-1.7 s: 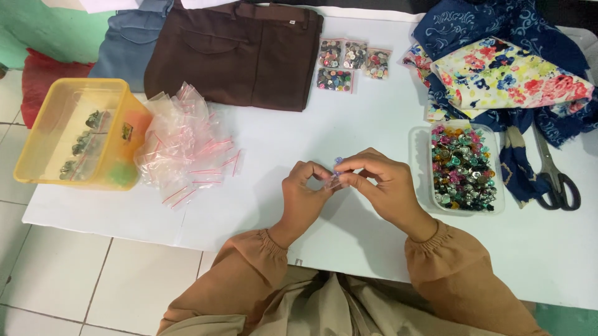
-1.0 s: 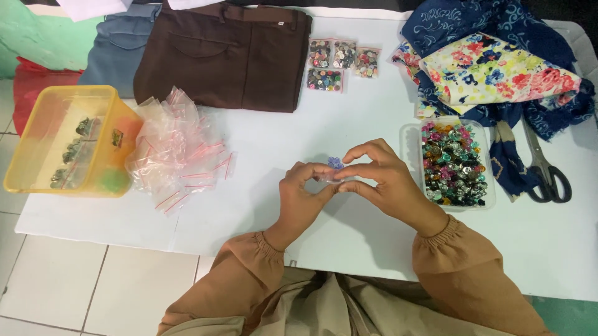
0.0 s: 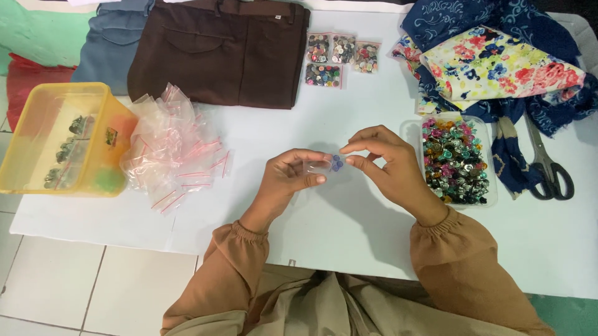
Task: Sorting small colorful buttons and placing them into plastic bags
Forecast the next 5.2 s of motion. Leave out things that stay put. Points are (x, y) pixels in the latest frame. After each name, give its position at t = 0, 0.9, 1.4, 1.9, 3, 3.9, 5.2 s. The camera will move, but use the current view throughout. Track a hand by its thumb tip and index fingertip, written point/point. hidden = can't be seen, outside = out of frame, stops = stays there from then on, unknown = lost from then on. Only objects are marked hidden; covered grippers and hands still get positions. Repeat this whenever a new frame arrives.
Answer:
small clear zip bag: (320, 168) (326, 169) (324, 173) (320, 171) (318, 172) (327, 181) (117, 203)
bunch of purple buttons: (335, 162) (335, 162) (335, 162) hidden hidden (330, 179) (118, 210)
left hand: (328, 180)/(324, 157) (339, 184)/(331, 151) (338, 184)/(326, 147) (334, 181)/(321, 144) (336, 181)/(319, 142) (339, 188)/(327, 149) (138, 199)/(130, 195)
right hand: (347, 158)/(343, 152) (349, 160)/(347, 150) (346, 143)/(337, 139) (346, 158)/(341, 157) (334, 175)/(328, 172) (331, 174)/(322, 167) (123, 187)/(110, 159)

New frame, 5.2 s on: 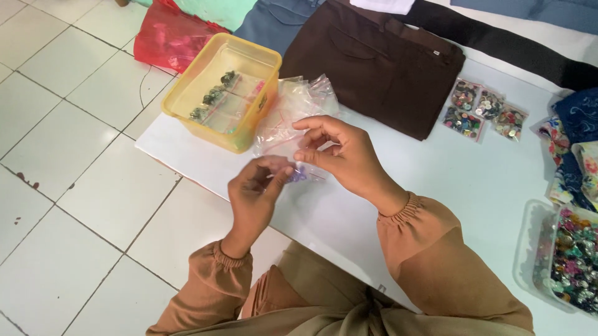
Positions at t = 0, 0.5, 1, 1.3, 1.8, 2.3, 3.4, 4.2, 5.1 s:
small clear zip bag: (297, 168) (213, 91) (207, 116) (212, 128) (217, 126) (225, 124) stops
bunch of purple buttons: (297, 175) (211, 108) hidden hidden hidden (222, 122) stops
left hand: (292, 168)/(286, 162) (212, 85)/(206, 87) (181, 105)/(194, 104) (186, 112)/(193, 123) (263, 101)/(277, 92) (494, 230)/(506, 225) (561, 266)/(583, 256) (566, 249)/(583, 237) (581, 268)/(592, 257)
right hand: (297, 154)/(297, 125) (220, 103)/(219, 82) (217, 106)/(209, 110) (234, 118)/(217, 137) (302, 134)/(285, 139) (505, 253)/(505, 244) (584, 281)/(585, 263) outside/(591, 230) (597, 282)/(593, 266)

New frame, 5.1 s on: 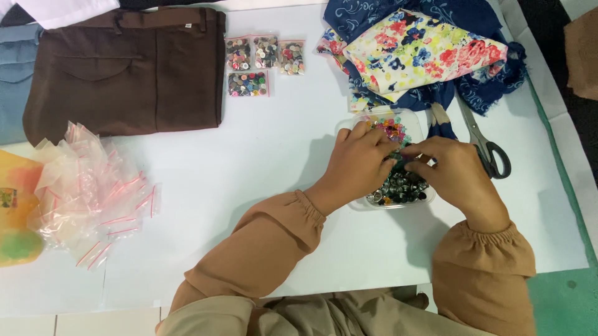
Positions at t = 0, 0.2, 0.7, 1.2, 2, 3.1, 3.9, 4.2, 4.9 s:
teal button: hidden hidden hidden hidden hidden hidden (322, 166) (285, 171) (285, 171)
teal button: hidden hidden hidden hidden hidden hidden (343, 157) (294, 168) (296, 168)
left hand: (393, 160)/(397, 145) (389, 158)/(394, 149) (382, 160)/(385, 150) (378, 170)/(378, 160) (283, 163)/(281, 156) (387, 179)/(385, 169) (321, 171)/(324, 163) (283, 175)/(281, 170) (286, 175)/(282, 166)
right hand: (410, 164)/(402, 152) (409, 164)/(399, 152) (417, 153)/(411, 145) (405, 162)/(400, 150) (300, 161)/(294, 155) (401, 162)/(395, 152) (344, 161)/(343, 149) (301, 170)/(298, 164) (303, 173)/(297, 164)

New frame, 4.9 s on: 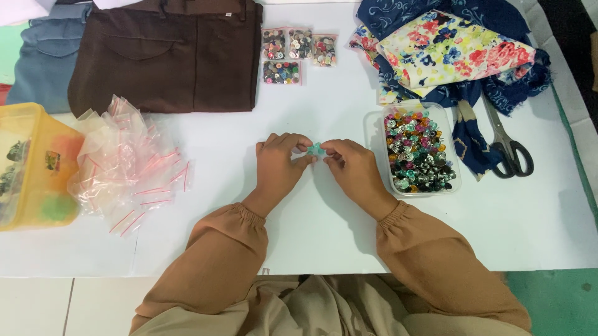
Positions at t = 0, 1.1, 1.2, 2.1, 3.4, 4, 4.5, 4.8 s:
teal button: hidden hidden hidden (355, 159) (309, 160) stops
teal button: hidden hidden hidden (386, 151) (323, 158) stops
teal button: hidden hidden hidden hidden hidden hidden (324, 165) (307, 167)
teal button: hidden hidden hidden hidden hidden hidden (347, 164) (328, 165)
left hand: (312, 158)/(309, 148) (392, 166)/(396, 159) (392, 168)/(396, 161) (352, 165)/(353, 157) (394, 187)/(397, 178) (396, 179)/(396, 172) (323, 168)/(325, 162) (304, 172)/(305, 167)
right hand: (328, 158)/(323, 148) (433, 156)/(424, 144) (424, 155)/(419, 145) (384, 156)/(384, 147) (421, 177)/(416, 170) (409, 179)/(409, 172) (352, 169)/(349, 162) (333, 168)/(333, 163)

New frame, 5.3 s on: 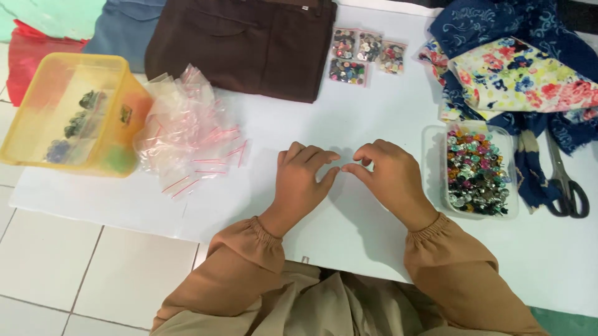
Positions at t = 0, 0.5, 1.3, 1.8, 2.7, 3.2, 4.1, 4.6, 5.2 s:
small clear zip bag: hidden (181, 183) (163, 173) (291, 140) (356, 128) (352, 129) (348, 129) stops
teal button: (366, 148) (366, 148) (366, 148) hidden hidden hidden hidden hidden (377, 116)
teal button: (374, 149) (374, 149) (374, 149) hidden hidden hidden hidden hidden (380, 116)
left hand: (333, 169)/(336, 158) (176, 194)/(170, 176) (158, 174)/(154, 168) (289, 138)/(286, 139) (364, 146)/(354, 100) (356, 140)/(352, 110) (359, 139)/(352, 110) (360, 140)/(350, 112) (363, 142)/(354, 114)
right hand: (348, 166)/(359, 159) (214, 187)/(206, 182) (173, 163)/(169, 165) (300, 134)/(293, 111) (363, 123)/(352, 119) (354, 126)/(355, 121) (373, 143)/(368, 144) (371, 146)/(367, 146) (375, 124)/(378, 113)

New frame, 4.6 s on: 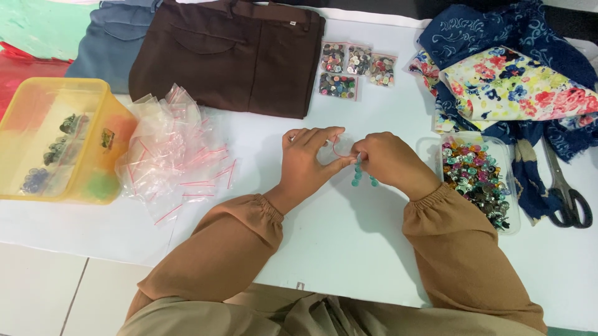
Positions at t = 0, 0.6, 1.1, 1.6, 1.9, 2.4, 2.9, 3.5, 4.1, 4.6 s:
small clear zip bag: (338, 147) (336, 148) (336, 146) (334, 143) (334, 143) (330, 143) (332, 145) (332, 145) (334, 148) (330, 138)
teal button: hidden (370, 134) (339, 145) hidden hidden hidden hidden hidden hidden hidden
teal button: hidden (373, 133) (340, 145) hidden hidden hidden hidden hidden hidden hidden
teal button: (358, 167) (358, 167) (358, 167) (358, 167) (359, 156) (360, 138) hidden hidden hidden hidden
teal button: (369, 171) (369, 171) (369, 171) (369, 171) (369, 171) (369, 171) (369, 171) (358, 157) (345, 138) hidden
teal button: (358, 175) (358, 175) (358, 175) (358, 175) (360, 162) (363, 138) hidden hidden hidden hidden
teal button: (373, 177) (373, 177) (373, 177) (373, 177) (373, 177) (373, 177) (373, 177) (362, 162) (347, 140) hidden
left hand: (353, 158)/(342, 130) (356, 160)/(346, 131) (353, 156)/(342, 130) (350, 152)/(341, 124) (351, 151)/(340, 126) (347, 150)/(339, 125) (348, 154)/(340, 126) (349, 151)/(341, 125) (353, 157)/(342, 131) (348, 147)/(332, 118)
right hand: (366, 161)/(361, 162) (368, 141)/(371, 130) (353, 145)/(342, 133) (364, 175)/(357, 164) (357, 177)/(361, 172) (364, 142)/(358, 138) (369, 143)/(363, 137) (374, 165)/(370, 171) (349, 144)/(346, 132) (376, 187)/(368, 179)

